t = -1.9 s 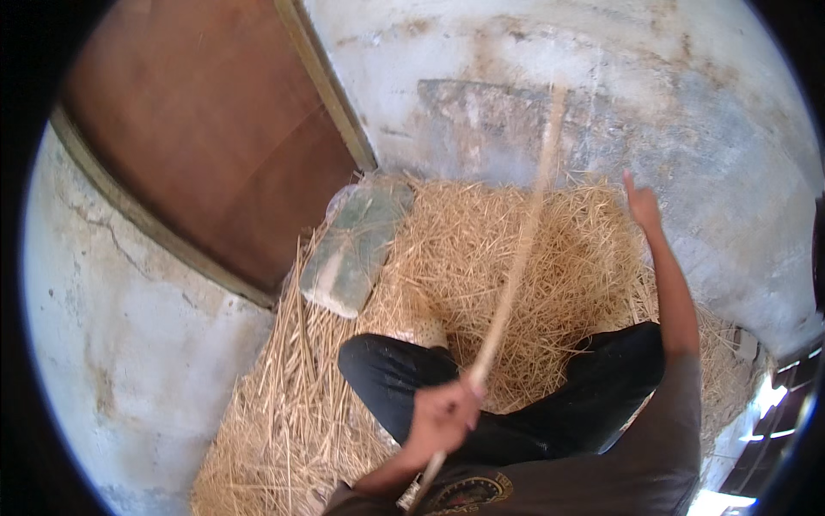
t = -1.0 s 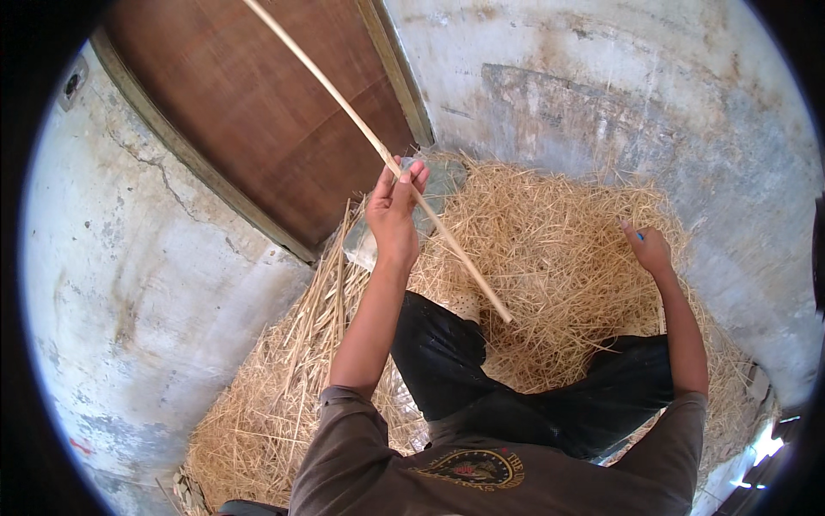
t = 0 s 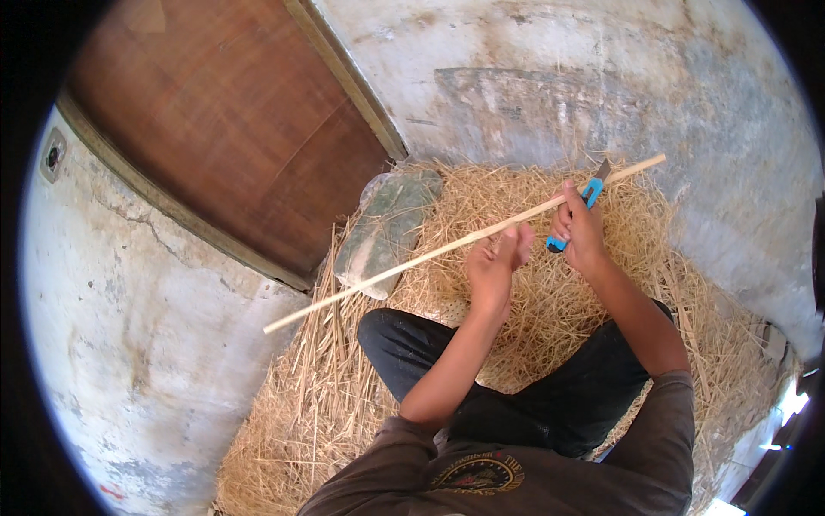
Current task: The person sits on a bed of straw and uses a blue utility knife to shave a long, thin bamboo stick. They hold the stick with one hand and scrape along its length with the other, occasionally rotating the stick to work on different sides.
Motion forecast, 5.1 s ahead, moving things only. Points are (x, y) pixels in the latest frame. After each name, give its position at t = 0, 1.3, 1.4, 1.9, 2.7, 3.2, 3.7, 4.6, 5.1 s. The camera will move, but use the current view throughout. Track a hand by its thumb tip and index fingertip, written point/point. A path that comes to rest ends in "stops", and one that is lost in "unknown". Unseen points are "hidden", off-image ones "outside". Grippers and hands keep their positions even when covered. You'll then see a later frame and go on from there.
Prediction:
long thin bamboo stick: (474, 237) (489, 277) (491, 276) (491, 295) (490, 301) (515, 314) (469, 304) (473, 286) (480, 288)
blue utility knife: (583, 204) (511, 279) (511, 277) (528, 241) (557, 245) (594, 171) (568, 212) (500, 302) (517, 244)
left hand: (518, 232)/(514, 226) (482, 329)/(483, 320) (485, 332)/(485, 326) (482, 341)/(488, 342) (463, 372)/(476, 373) (464, 404)/(469, 411) (440, 393)/(454, 397) (458, 330)/(463, 354) (468, 335)/(472, 361)
right hand: (569, 182)/(558, 202) (492, 298)/(534, 283) (494, 293)/(535, 278) (514, 253)/(550, 238) (543, 255)/(568, 246) (578, 178)/(599, 180) (638, 126)/(656, 157) (488, 309)/(522, 290) (503, 262)/(541, 243)

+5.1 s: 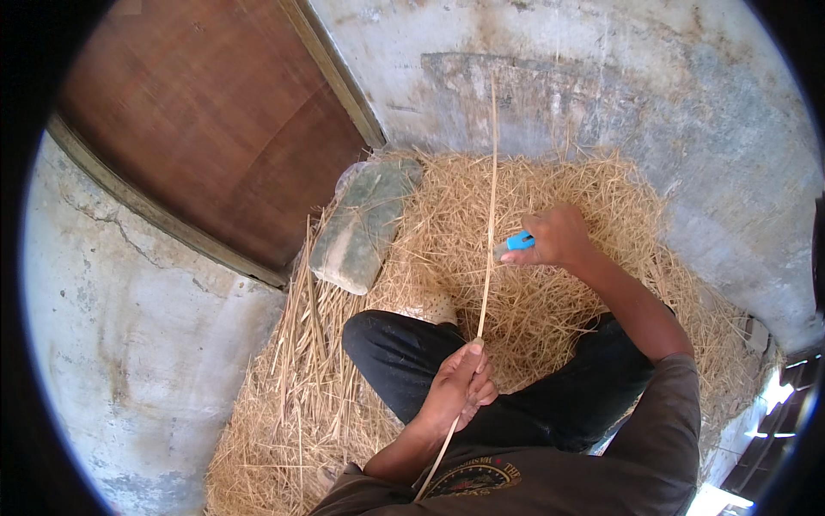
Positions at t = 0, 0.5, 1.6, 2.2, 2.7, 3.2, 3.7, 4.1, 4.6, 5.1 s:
long thin bamboo stick: (486, 290) (514, 328) (572, 322) (481, 272) (493, 280) (499, 281) (510, 282) (501, 282) (502, 283) (535, 288)
blue utility knife: (520, 241) (609, 174) (648, 141) (536, 266) (518, 260) (629, 181) (545, 252) (515, 296) (536, 231) (599, 192)
left hand: (475, 342)/(479, 369) (475, 381)/(472, 404) (519, 401)/(512, 424) (469, 328)/(479, 349) (479, 339)/(487, 362) (478, 348)/(488, 368) (497, 339)/(512, 346) (492, 344)/(506, 342) (487, 337)/(508, 348) (504, 351)/(518, 362)
right hand: (505, 260)/(543, 240) (587, 158)/(600, 184) (642, 131)/(653, 148) (523, 283)/(550, 272) (499, 277)/(534, 262) (611, 167)/(619, 189) (525, 278)/(556, 270) (506, 302)/(536, 284) (522, 233)/(554, 231) (582, 172)/(576, 203)

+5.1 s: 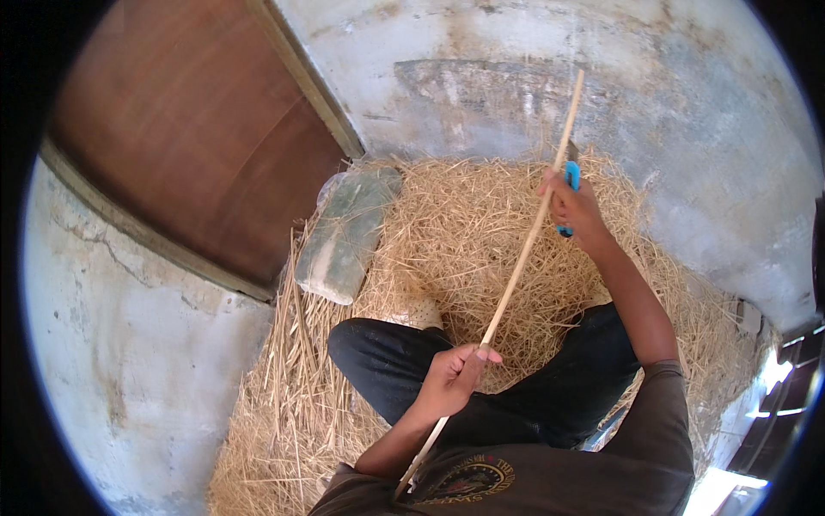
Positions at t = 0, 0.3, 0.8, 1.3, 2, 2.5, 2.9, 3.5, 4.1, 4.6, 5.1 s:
long thin bamboo stick: (511, 286) (512, 244) (489, 262) (479, 280) (475, 278) (472, 279) (462, 287) (445, 283) (498, 306) (470, 273) (465, 282)
blue utility knife: (571, 187) (567, 182) (520, 253) (520, 230) (498, 278) (494, 299) (494, 281) (466, 300) (579, 153) (490, 278) (489, 277)
left hand: (483, 350)/(499, 361) (482, 300)/(490, 306) (484, 277)/(497, 288) (475, 300)/(488, 307) (474, 314)/(484, 311) (467, 322)/(478, 312) (463, 312)/(474, 306) (440, 315)/(455, 314) (476, 356)/(486, 347) (466, 322)/(470, 300) (462, 331)/(459, 313)
right hand: (553, 169)/(548, 200) (544, 171)/(540, 188) (501, 269)/(536, 263) (504, 237)/(545, 225) (480, 300)/(517, 277) (475, 325)/(511, 301) (477, 303)/(515, 270) (449, 324)/(491, 296) (549, 165)/(568, 180) (472, 301)/(511, 281) (470, 301)/(508, 275)

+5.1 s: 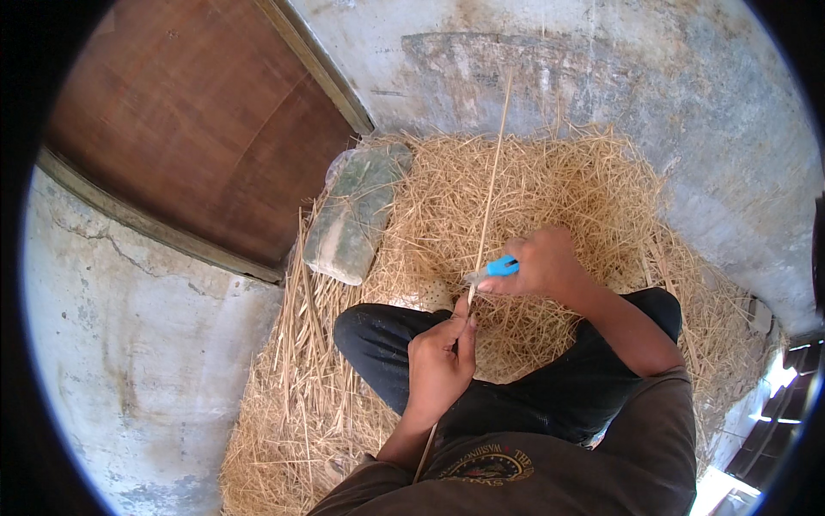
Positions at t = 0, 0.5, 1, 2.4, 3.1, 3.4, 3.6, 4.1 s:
long thin bamboo stick: (476, 272) (475, 276) (535, 312) (483, 274) (500, 296) (495, 302) (529, 324) (470, 285)
blue utility knife: (501, 267) (508, 240) (621, 129) (516, 243) (556, 185) (549, 193) (621, 143) (489, 313)
left hand: (471, 325)/(469, 305) (471, 331)/(471, 332) (483, 406)/(489, 397) (474, 335)/(476, 316) (478, 368)/(476, 372) (470, 380)/(471, 377) (483, 408)/(479, 417) (454, 337)/(465, 320)
right hand: (481, 293)/(523, 264) (490, 259)/(528, 236) (603, 117)/(628, 149) (495, 267)/(538, 250) (528, 198)/(565, 206) (526, 200)/(562, 212) (605, 128)/(622, 158) (476, 337)/(518, 305)

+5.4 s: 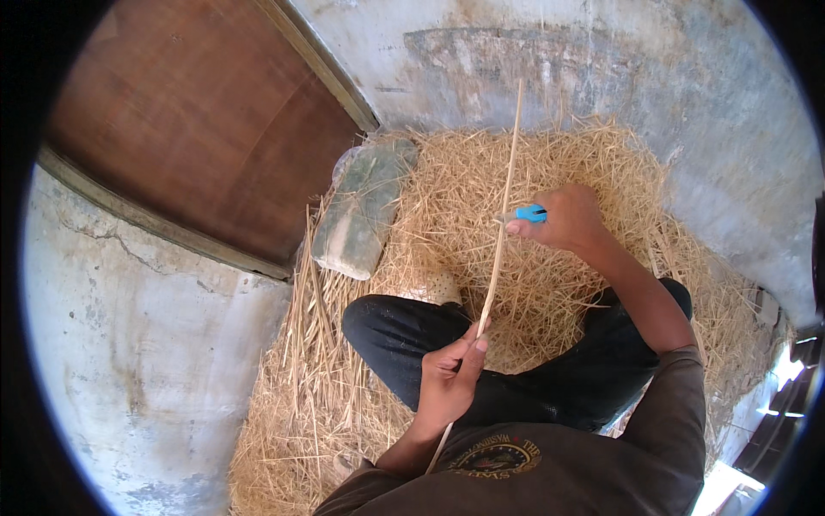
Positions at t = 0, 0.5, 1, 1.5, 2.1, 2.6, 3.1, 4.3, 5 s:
long thin bamboo stick: (495, 277) (525, 299) (480, 272) (479, 262) (470, 254) (492, 267) (529, 297) (481, 261) (480, 263)
blue utility knife: (530, 214) (591, 129) (513, 281) (514, 259) (525, 244) (519, 241) (599, 127) (514, 250) (504, 283)
left hand: (483, 342)/(486, 321) (490, 395)/(500, 372) (464, 325)/(482, 317) (460, 313)/(484, 308) (456, 305)/(479, 297) (477, 313)/(495, 305) (493, 377)/(510, 367) (476, 299)/(488, 287) (469, 312)/(481, 296)
right hand: (504, 243)/(544, 228) (571, 124)/(600, 151) (495, 303)/(536, 284) (495, 287)/(533, 259) (503, 261)/(542, 252) (496, 277)/(538, 250) (577, 124)/(605, 149) (497, 280)/(534, 245) (487, 306)/(525, 278)

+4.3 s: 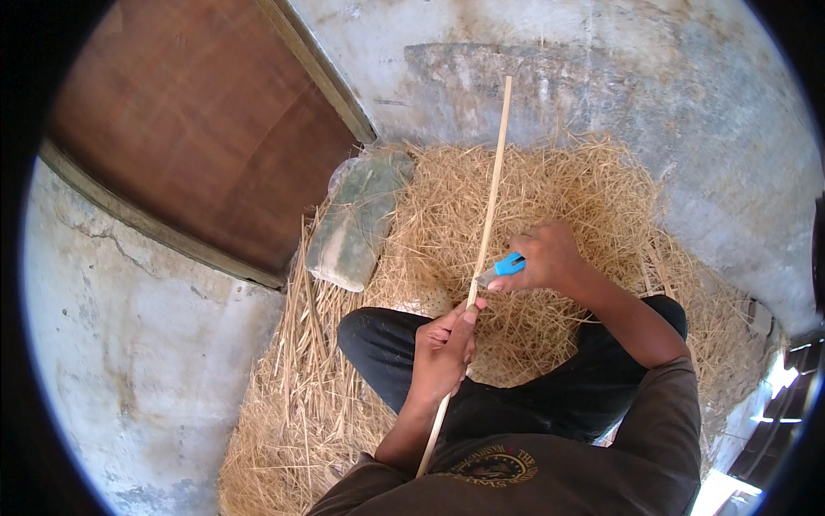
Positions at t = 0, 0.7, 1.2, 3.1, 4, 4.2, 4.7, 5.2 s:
long thin bamboo stick: (477, 275) (477, 276) (496, 297) (492, 291) (506, 310) (540, 327) (458, 278) (464, 268)
blue utility knife: (509, 264) (499, 296) (536, 214) (529, 223) (563, 171) (605, 149) (507, 276) (497, 279)
left hand: (472, 312)/(483, 301) (465, 324)/(477, 309) (485, 353)/(495, 338) (479, 353)/(491, 337) (471, 397)/(485, 387) (474, 417)/(490, 410) (451, 337)/(460, 321) (457, 331)/(466, 313)
right hand: (493, 293)/(529, 259) (482, 319)/(520, 292) (513, 220)/(547, 232) (506, 253)/(547, 237) (546, 179)/(577, 182) (583, 149)/(606, 171) (495, 293)/(533, 273) (480, 309)/(523, 279)

